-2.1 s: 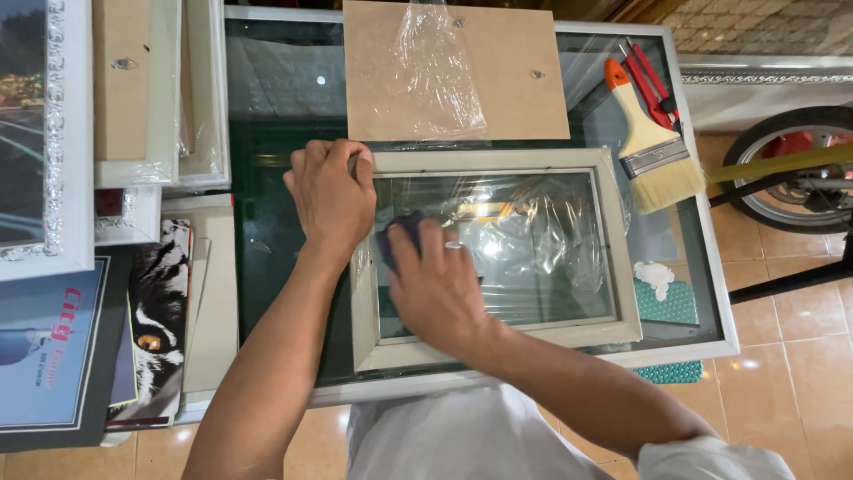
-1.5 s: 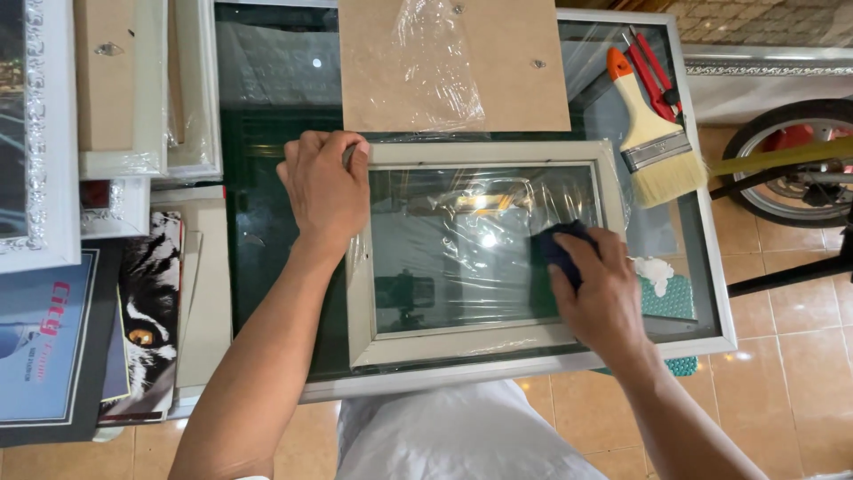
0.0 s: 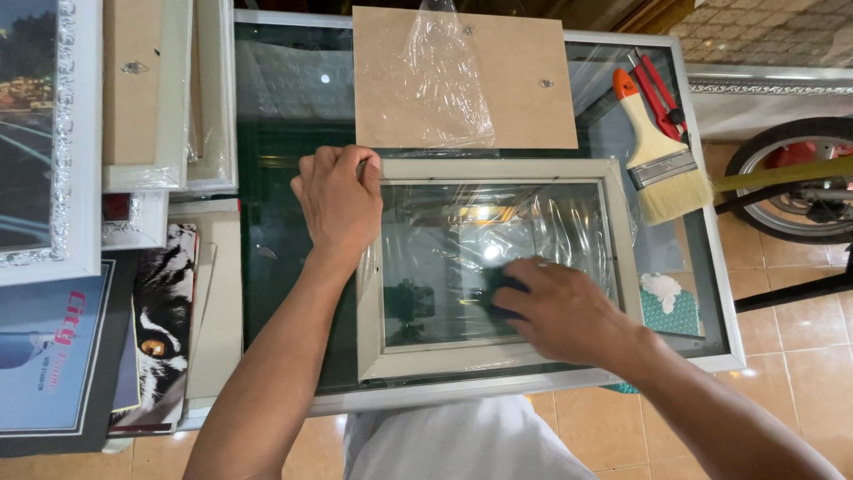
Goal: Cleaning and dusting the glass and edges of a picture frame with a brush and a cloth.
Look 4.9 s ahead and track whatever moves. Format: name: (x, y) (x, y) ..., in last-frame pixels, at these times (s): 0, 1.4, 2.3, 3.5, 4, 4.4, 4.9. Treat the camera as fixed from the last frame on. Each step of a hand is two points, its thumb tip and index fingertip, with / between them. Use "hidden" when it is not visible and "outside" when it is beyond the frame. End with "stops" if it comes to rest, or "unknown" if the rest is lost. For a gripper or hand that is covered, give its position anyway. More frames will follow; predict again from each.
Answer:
dark blue cloth: (508, 293) (584, 244) (581, 225) (527, 306) (484, 272) (548, 232) (452, 219)
right hand: (509, 315)/(499, 299) (579, 256)/(579, 241) (575, 228)/(589, 211) (521, 330)/(517, 312) (468, 289)/(475, 268) (548, 239)/(552, 219) (443, 247)/(448, 223)

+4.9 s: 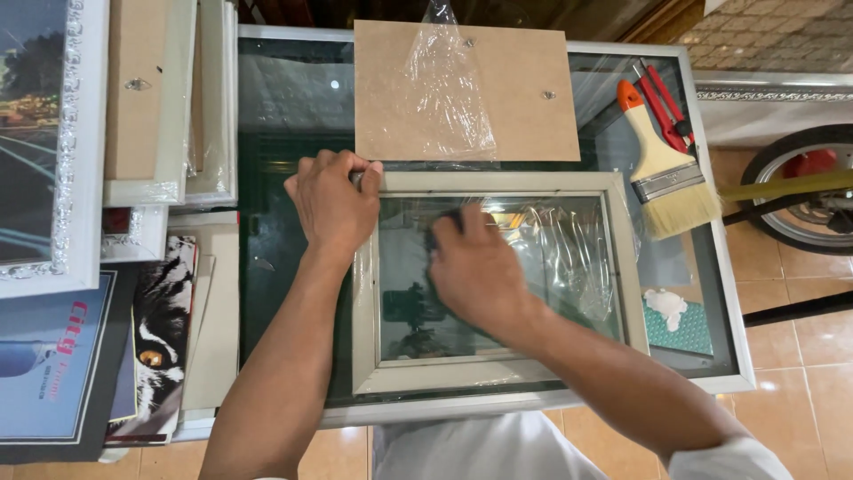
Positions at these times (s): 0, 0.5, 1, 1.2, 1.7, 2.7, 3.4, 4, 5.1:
dark blue cloth: (446, 229) (529, 234) (481, 228) (394, 215) (592, 232) (449, 294) (397, 267) (451, 221) (437, 290)
right hand: (438, 257)/(443, 233) (532, 244)/(538, 224) (475, 246)/(485, 221) (388, 246)/(388, 225) (592, 238)/(595, 214) (454, 327)/(439, 299) (402, 295)/(384, 256) (453, 240)/(452, 212) (453, 323)/(428, 299)

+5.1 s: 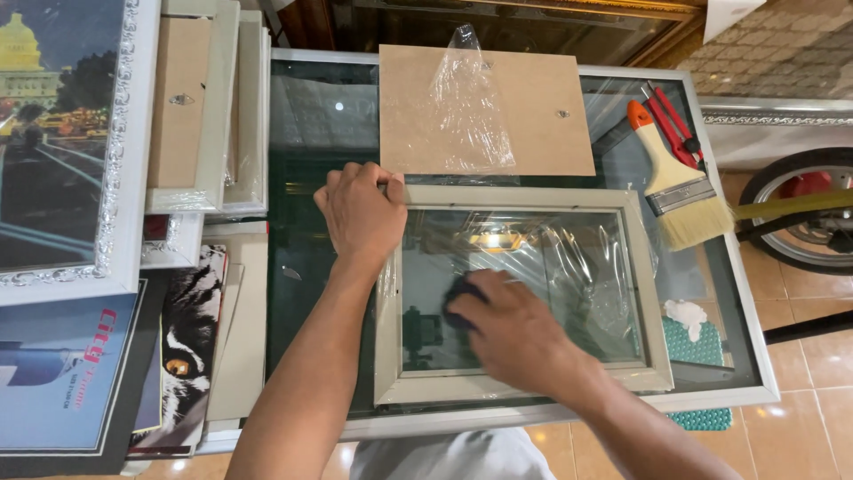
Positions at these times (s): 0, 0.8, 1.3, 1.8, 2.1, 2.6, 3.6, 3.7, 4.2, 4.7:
dark blue cloth: (464, 300) (502, 259) (531, 242) (508, 231) (426, 220) (604, 242) (422, 330) (422, 340) (416, 232) (569, 236)
right hand: (480, 333)/(455, 308) (504, 280)/(500, 246) (535, 258)/(536, 231) (512, 247)/(516, 224) (428, 246)/(428, 227) (599, 250)/(610, 229) (427, 361)/(411, 343) (432, 372)/(415, 354) (418, 251)/(413, 238) (566, 238)/(564, 222)

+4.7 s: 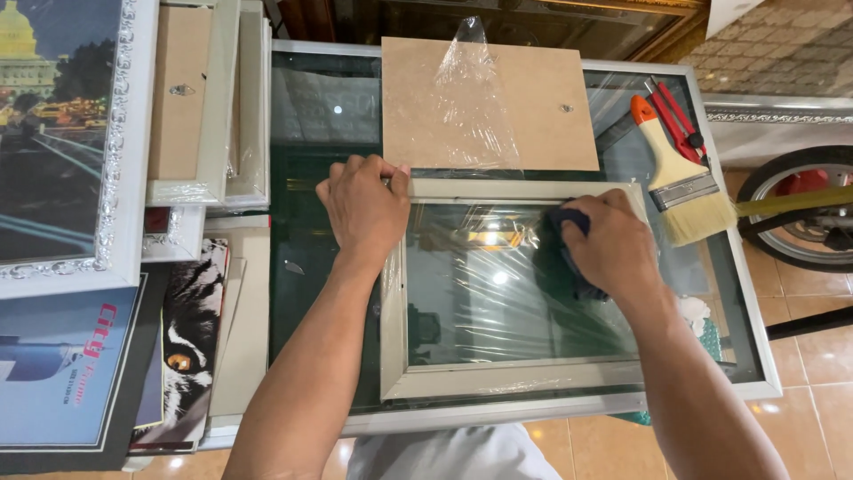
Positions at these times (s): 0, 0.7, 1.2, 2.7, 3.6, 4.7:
dark blue cloth: (572, 228) (435, 231) (587, 239) (458, 273) (425, 225) (475, 223)
right hand: (568, 231)/(566, 214) (439, 250)/(439, 228) (582, 247)/(586, 226) (453, 300)/(458, 256) (421, 247)/(423, 216) (476, 237)/(480, 206)

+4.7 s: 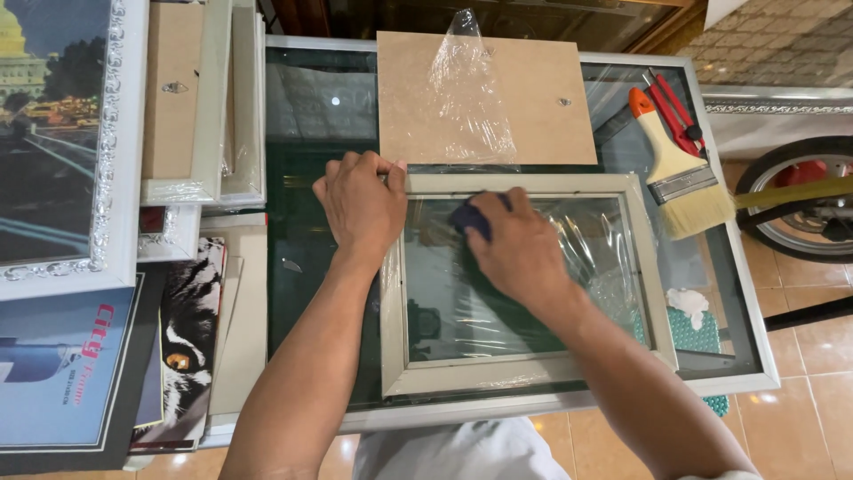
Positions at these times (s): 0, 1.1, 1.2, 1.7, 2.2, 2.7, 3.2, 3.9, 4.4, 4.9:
dark blue cloth: (473, 219) (619, 319) (616, 320) (443, 288) (605, 275) (439, 303) (605, 291) (582, 293) (440, 268) (601, 251)
left hand: (400, 169)/(393, 179) (400, 168)/(392, 181) (398, 167)/(390, 181) (400, 166)/(390, 180) (399, 169)/(391, 182) (396, 171)/(388, 182) (407, 179)/(387, 190) (412, 187)/(393, 181) stops
right hand: (475, 233)/(478, 202) (617, 341)/(609, 309) (617, 344)/(608, 312) (456, 319)/(434, 287) (607, 300)/(600, 266) (455, 331)/(429, 307) (619, 318)/(594, 293) (591, 323)/(571, 296) (431, 289)/(408, 242) (610, 275)/(603, 237)

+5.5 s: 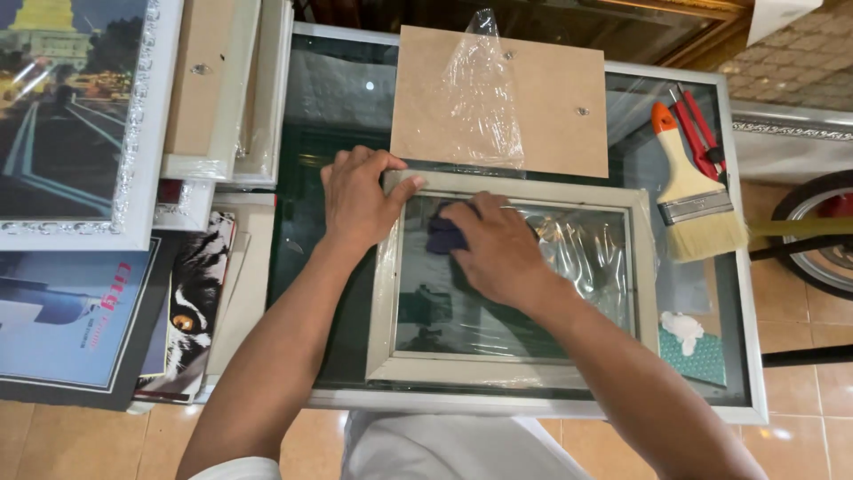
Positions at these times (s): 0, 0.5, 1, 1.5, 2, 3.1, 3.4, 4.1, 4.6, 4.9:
dark blue cloth: (450, 231) (526, 224) (502, 225) (486, 229) (525, 227) (442, 308) (554, 326) (444, 282) (604, 279) (533, 260)
left hand: (418, 186)/(402, 174) (414, 180)/(401, 173) (405, 174)/(400, 174) (409, 175)/(397, 169) stops
right hand: (459, 256)/(448, 216) (530, 246)/(528, 204) (507, 245)/(514, 211) (493, 258)/(488, 201) (534, 251)/(521, 210) (429, 342)/(419, 305) (569, 356)/(546, 313) (431, 307)/(421, 277) (607, 305)/(599, 269) (537, 284)/(530, 249)

